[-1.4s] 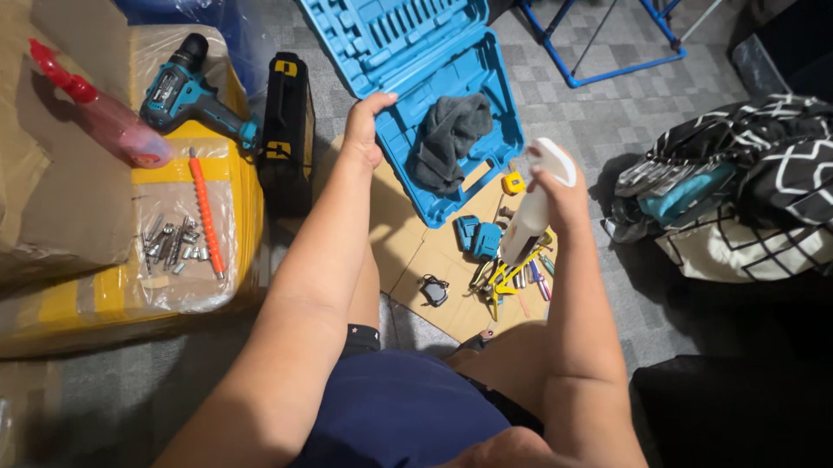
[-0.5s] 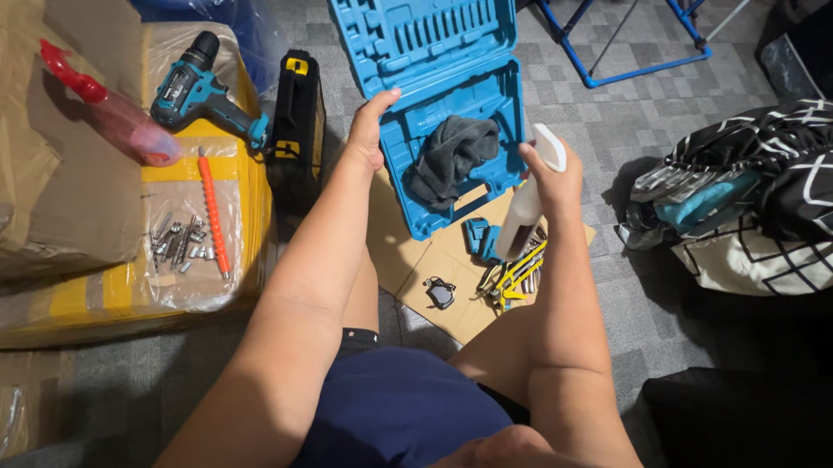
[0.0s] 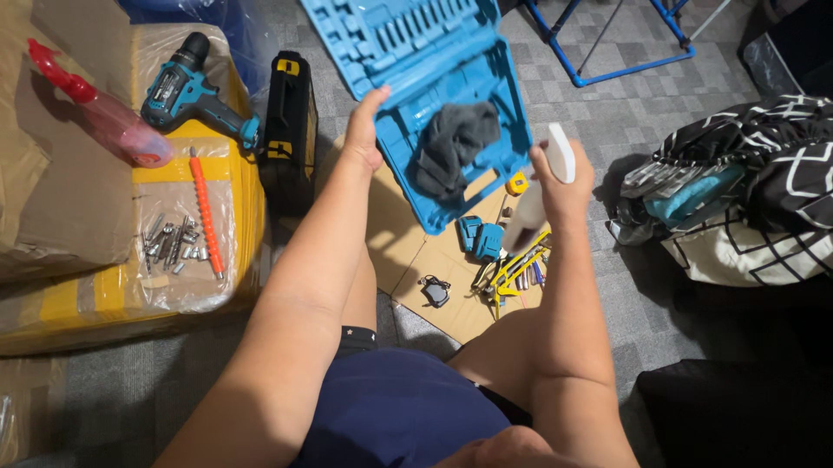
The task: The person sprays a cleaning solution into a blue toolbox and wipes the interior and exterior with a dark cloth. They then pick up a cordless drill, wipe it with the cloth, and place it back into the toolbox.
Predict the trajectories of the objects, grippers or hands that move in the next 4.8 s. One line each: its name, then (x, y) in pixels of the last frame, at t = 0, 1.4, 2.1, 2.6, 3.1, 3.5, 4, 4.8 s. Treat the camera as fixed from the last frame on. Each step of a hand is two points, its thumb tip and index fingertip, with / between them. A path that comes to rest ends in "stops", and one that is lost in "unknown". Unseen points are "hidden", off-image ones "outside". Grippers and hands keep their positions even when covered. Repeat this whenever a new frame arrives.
blue plastic toolbox: (429, 73) (446, 109) (384, 81) (402, 65) (396, 60) (446, 66) (463, 89) (463, 95)
white spray bottle: (539, 195) (467, 198) (510, 208) (442, 243) (445, 241) (447, 255) stops
dark grey cloth: (454, 147) (433, 196) (409, 148) (435, 128) (430, 122) (474, 122) (461, 138) (461, 139)
left hand: (383, 89)/(396, 88) (411, 114)/(421, 118) (347, 92)/(354, 88) (352, 74)/(367, 72) (342, 72)/(358, 70) (395, 95)/(408, 89) (416, 113)/(432, 112) (419, 117)/(429, 118)
right hand: (532, 151)/(541, 146) (447, 158)/(455, 152) (514, 182)/(518, 165) (449, 238)/(452, 223) (465, 227)/(466, 208) (439, 148)/(468, 108) (451, 156)/(452, 133) (457, 160)/(460, 138)

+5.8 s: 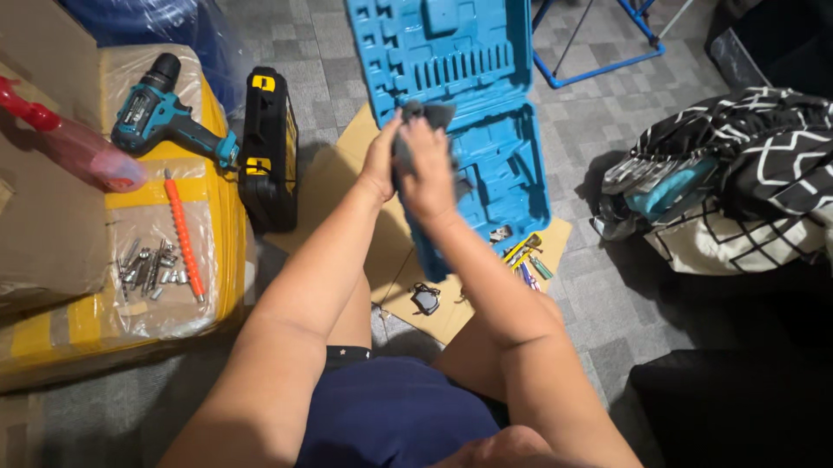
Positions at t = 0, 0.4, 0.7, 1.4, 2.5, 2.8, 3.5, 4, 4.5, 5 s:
blue plastic toolbox: (461, 110) (457, 104) (433, 89) (412, 65) (445, 86) (448, 94) (446, 97) (456, 125) (448, 132) (445, 133)
dark grey cloth: (419, 133) (474, 144) (411, 152) (468, 155) (491, 196) (510, 202) (513, 187) (483, 182) (548, 165) (501, 173)
left hand: (401, 119)/(419, 122) (401, 117)/(420, 114) (374, 107)/(390, 110) (353, 103)/(365, 96) (377, 115)/(395, 109) (377, 114)/(393, 114) (382, 118)/(399, 118) (403, 131)/(413, 130) (398, 134)/(404, 123) (388, 126)/(402, 126)
right hand: (416, 170)/(409, 134) (481, 131)/(473, 114) (401, 177)/(392, 152) (476, 135)/(481, 119) (506, 163)/(512, 148) (527, 168)/(525, 151) (535, 158)/(536, 135) (495, 157)/(497, 134) (566, 141)/(581, 123) (505, 149)/(514, 135)

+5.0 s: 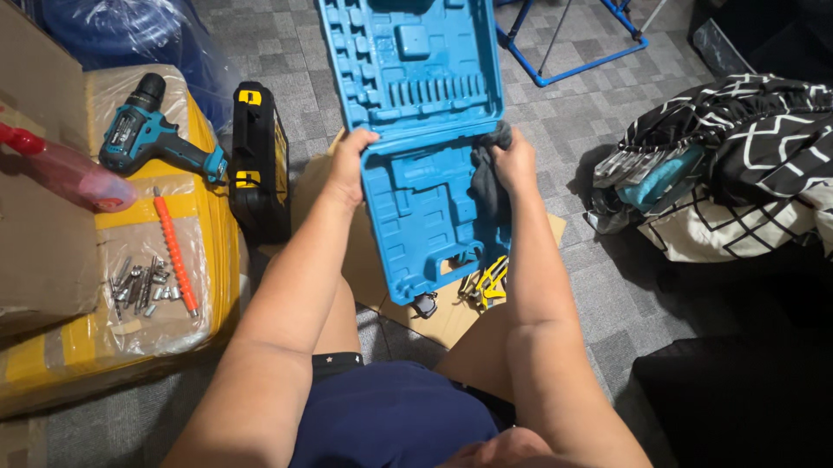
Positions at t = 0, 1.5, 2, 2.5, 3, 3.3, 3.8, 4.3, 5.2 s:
blue plastic toolbox: (429, 135) (414, 108) (439, 145) (443, 147) (453, 154) (463, 164) (464, 180) (472, 190) (471, 196)
dark grey cloth: (489, 172) (473, 132) (483, 127) (487, 130) (452, 135) (478, 113) (443, 126) (522, 99) (506, 105)
left hand: (371, 132)/(386, 130) (360, 118)/(368, 107) (387, 133)/(393, 119) (393, 134)/(399, 122) (396, 133)/(402, 122) (408, 147)/(413, 132) (426, 155)/(424, 134) (437, 173)/(438, 150) (441, 190)/(443, 159)
right hand: (491, 147)/(499, 132) (489, 117)/(497, 101) (461, 125)/(463, 114) (462, 134)/(464, 129) (425, 159)/(421, 131) (468, 127)/(462, 105) (444, 143)/(447, 123) (503, 116)/(518, 96) (490, 120)/(502, 89)

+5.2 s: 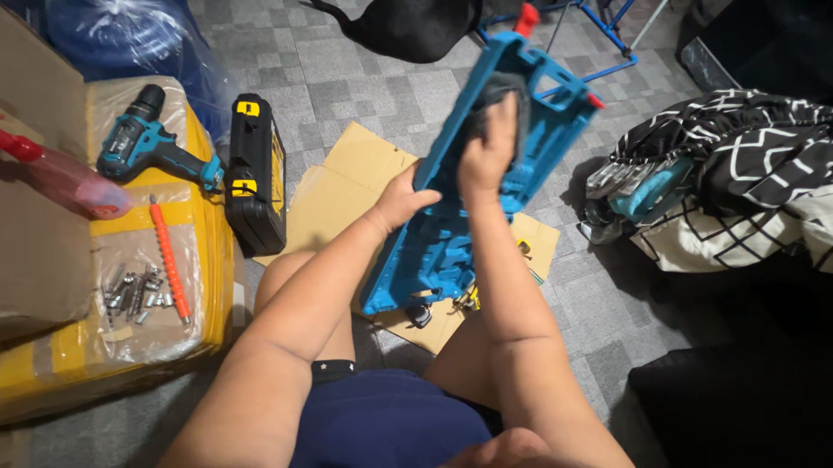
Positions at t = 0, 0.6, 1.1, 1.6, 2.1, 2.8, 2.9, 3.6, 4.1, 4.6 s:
blue plastic toolbox: (466, 198) (442, 164) (454, 181) (454, 172) (447, 171) (447, 173) (455, 180) (449, 167) (463, 197) (450, 198)
dark grey cloth: (498, 109) (514, 122) (504, 139) (489, 145) (478, 159) (487, 172) (470, 178) (449, 180) (427, 138) (485, 162)
left hand: (437, 193)/(439, 162) (393, 160)/(397, 141) (416, 176)/(420, 145) (411, 172)/(414, 143) (410, 164)/(411, 138) (411, 154)/(414, 137) (416, 154)/(419, 140) (406, 150)/(410, 149) (408, 157)/(417, 145) (397, 157)/(408, 150)
right hand: (483, 124)/(494, 94) (507, 135)/(507, 119) (507, 142)/(506, 123) (492, 155)/(485, 140) (477, 171)/(475, 152) (459, 170)/(453, 160) (427, 178)/(427, 171) (409, 202)/(402, 181) (428, 106)/(420, 66) (511, 138)/(512, 114)

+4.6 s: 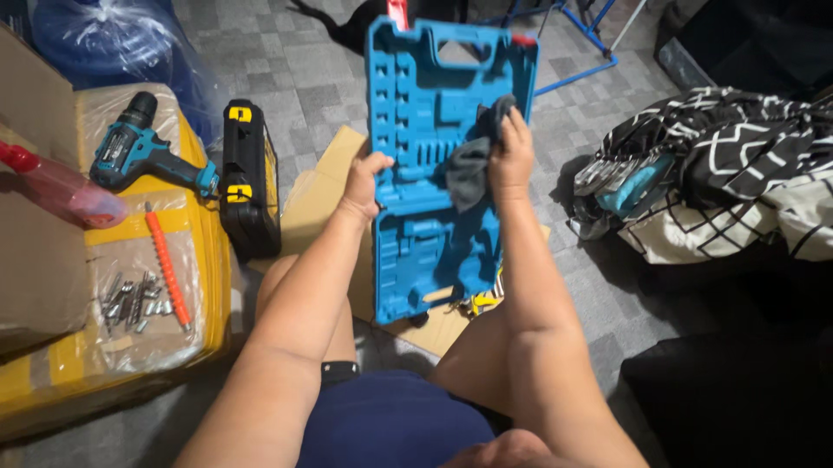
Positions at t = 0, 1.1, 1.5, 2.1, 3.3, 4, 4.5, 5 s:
blue plastic toolbox: (442, 195) (445, 204) (438, 205) (444, 203) (420, 158) (426, 161) (438, 177) (469, 170)
dark grey cloth: (476, 159) (526, 150) (560, 123) (440, 124) (437, 149) (550, 130) (507, 166) (490, 149)
left hand: (388, 155)/(399, 148) (407, 159)/(409, 136) (392, 143)/(393, 130) (393, 149)/(393, 132) (344, 134)/(339, 113) (353, 139)/(353, 117) (347, 130)/(278, 85) (393, 164)/(388, 147)
right hand: (501, 134)/(501, 110) (551, 119)/(561, 107) (582, 105)/(577, 94) (461, 138)/(454, 117) (417, 163)/(404, 145) (551, 123)/(557, 112) (509, 145)/(507, 130) (494, 145)/(483, 116)

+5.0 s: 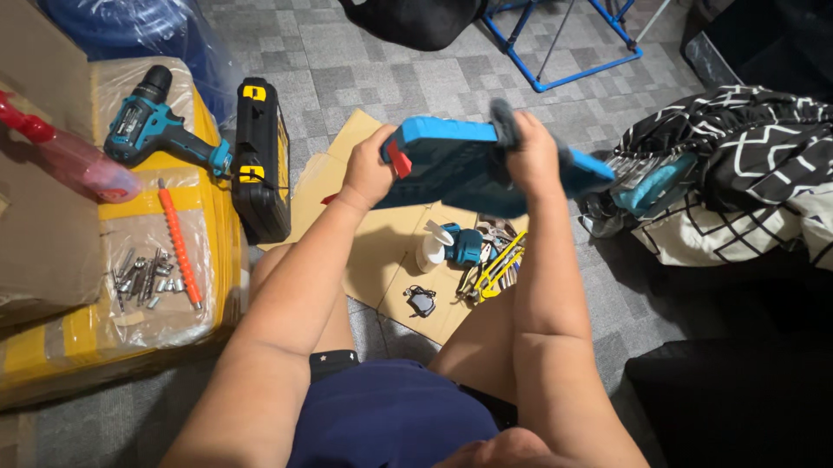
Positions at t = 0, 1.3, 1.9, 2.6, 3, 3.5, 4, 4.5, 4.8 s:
blue plastic toolbox: (482, 166) (481, 155) (499, 94) (442, 62) (410, 80) (382, 86) (380, 92) (355, 93) (358, 114)
dark grey cloth: (505, 146) (584, 132) (532, 163) (403, 205) (395, 204) (376, 215) (373, 215) (376, 209) (386, 213)
left hand: (404, 157)/(400, 139) (382, 134)/(372, 113) (350, 112)/(337, 85) (324, 105)/(311, 93) (336, 132)/(327, 120) (300, 137)/(300, 139) (297, 130)/(305, 137) (276, 129)/(288, 141) (270, 132)/(284, 140)
right hand: (508, 142)/(499, 112) (630, 138)/(643, 108) (565, 140)/(550, 129) (414, 178)/(417, 160) (408, 177)/(413, 162) (377, 196)/(385, 180) (372, 199)/(379, 181) (381, 182)/(375, 172) (390, 184)/(385, 173)

